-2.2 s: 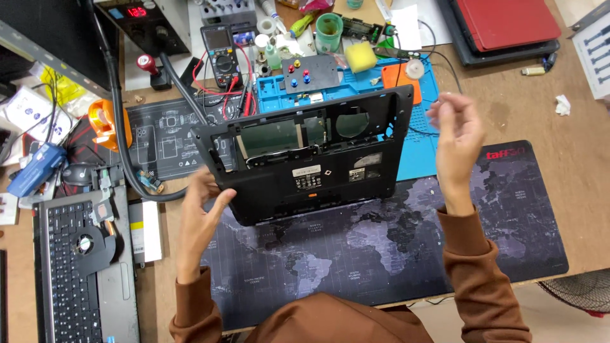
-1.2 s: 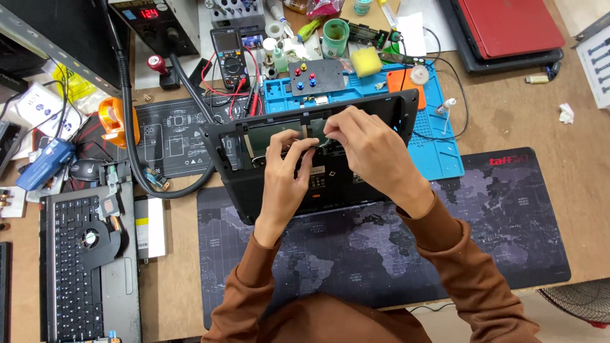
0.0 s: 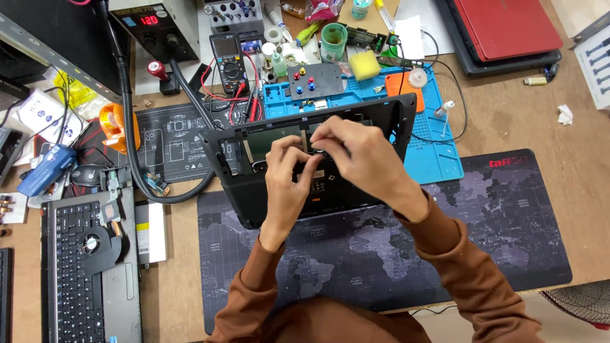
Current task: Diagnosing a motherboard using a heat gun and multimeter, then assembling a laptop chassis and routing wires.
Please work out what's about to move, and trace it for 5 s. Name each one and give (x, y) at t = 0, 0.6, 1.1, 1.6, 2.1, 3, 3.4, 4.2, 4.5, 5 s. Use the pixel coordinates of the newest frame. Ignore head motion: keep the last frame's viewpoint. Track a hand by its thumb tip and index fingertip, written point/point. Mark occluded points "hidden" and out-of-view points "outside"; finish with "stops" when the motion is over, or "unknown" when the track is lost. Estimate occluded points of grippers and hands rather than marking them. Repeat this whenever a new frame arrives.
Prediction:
thin white laptop wire: (317, 152) (312, 153) (309, 154) (303, 153) (305, 150) (301, 158) (282, 158) (264, 173) (286, 185) (281, 177)
left hand: (319, 157)/(312, 162) (312, 161)/(312, 158) (306, 161)/(308, 160) (291, 162)/(289, 155) (287, 163)/(282, 157) (280, 167)/(263, 156) (275, 167)/(252, 154) (274, 170)/(253, 159) (259, 183)/(249, 163) (195, 163)/(199, 149)
right hand: (319, 141)/(316, 142) (321, 160)/(317, 154) (318, 159)/(315, 159) (305, 156)/(303, 156) (300, 161)/(302, 164) (290, 165)/(285, 159) (277, 164)/(280, 165) (274, 190)/(276, 191) (286, 184)/(282, 181) (274, 185)/(267, 166)

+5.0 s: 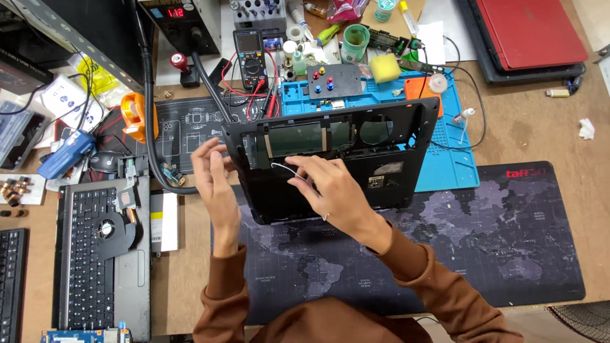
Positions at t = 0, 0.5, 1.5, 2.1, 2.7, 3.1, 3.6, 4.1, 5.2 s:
black laptop chassis with screen: (331, 162) (332, 162) (331, 166) (335, 165) (343, 171) (339, 153) (340, 159) (342, 171) (335, 163)
left hand: (215, 156)/(219, 142) (211, 149)/(242, 146) (256, 158)/(251, 146) (254, 156)/(244, 144) (250, 157)/(249, 148) (240, 114)/(242, 105) (246, 124)/(257, 119) (242, 146)/(247, 133) (373, 211)/(371, 181)
right hand: (291, 183)/(286, 163) (299, 169)/(299, 158) (400, 133)/(405, 118) (402, 148)/(410, 129) (399, 140)/(400, 141) (433, 104)/(428, 99) (436, 113)/(425, 110) (428, 140)/(444, 121) (356, 121)/(340, 119)

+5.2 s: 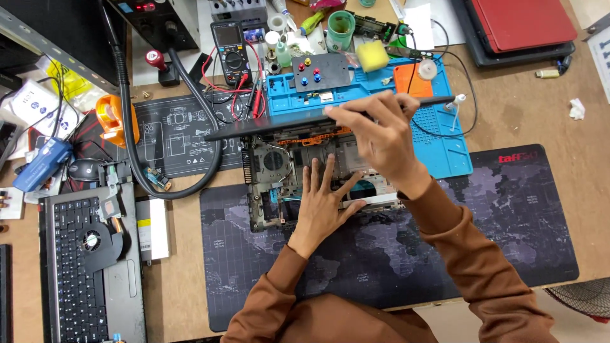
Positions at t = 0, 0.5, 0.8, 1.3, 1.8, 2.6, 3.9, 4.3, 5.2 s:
black laptop chassis with screen: (324, 157) (317, 119) (315, 117) stops
thin white laptop wire: (289, 171) (289, 171) (289, 171) (289, 171) (287, 174) (285, 179) (285, 182) (288, 177) (276, 174)
left hand: (366, 203)/(362, 173) (363, 203)/(360, 169) (363, 203)/(360, 169) (324, 187)/(327, 184) (287, 186)/(279, 174) (278, 186)/(274, 185) (296, 164)/(291, 157) (291, 169)/(290, 170) (261, 158)/(261, 157)
right hand: (343, 114)/(325, 112) (319, 12)/(311, 8) unknown

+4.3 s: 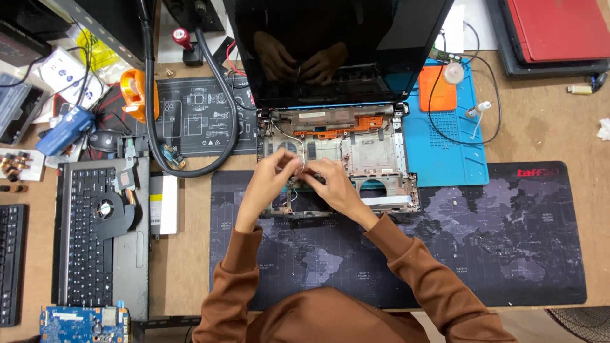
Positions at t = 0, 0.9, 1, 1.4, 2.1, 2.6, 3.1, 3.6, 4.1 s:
thin white laptop wire: (299, 170) (289, 165) (296, 167) (310, 193) (317, 192) (320, 187) (288, 165) (285, 162) (285, 158)
left hand: (303, 162)/(302, 163) (275, 148)/(276, 147) (290, 151)/(291, 151) (310, 190)/(310, 188) (299, 173)/(301, 165) (301, 167)/(302, 167) (289, 153)/(292, 154) (281, 152)/(286, 152) (284, 151)/(283, 149)
right hand: (301, 179)/(299, 177) (299, 176)/(295, 170) (304, 172)/(298, 162) (304, 178)/(300, 172) (310, 169)/(307, 172) (311, 164)/(309, 166) (308, 170)/(303, 161) (301, 156)/(298, 141) (301, 144)/(299, 142)

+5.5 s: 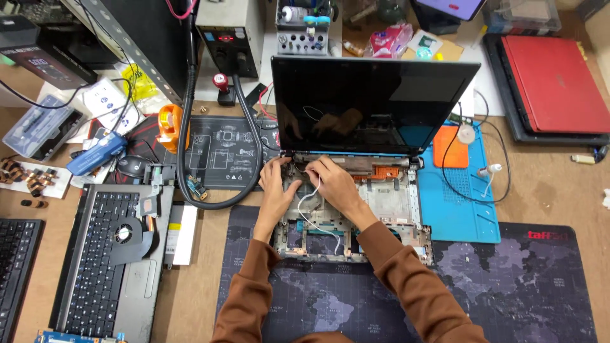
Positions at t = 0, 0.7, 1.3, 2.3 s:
thin white laptop wire: (303, 205) (306, 203) (317, 197) (304, 209)
right hand: (309, 171)/(309, 171) (309, 171)/(309, 171) (307, 170)/(309, 170) (308, 179)/(295, 172)

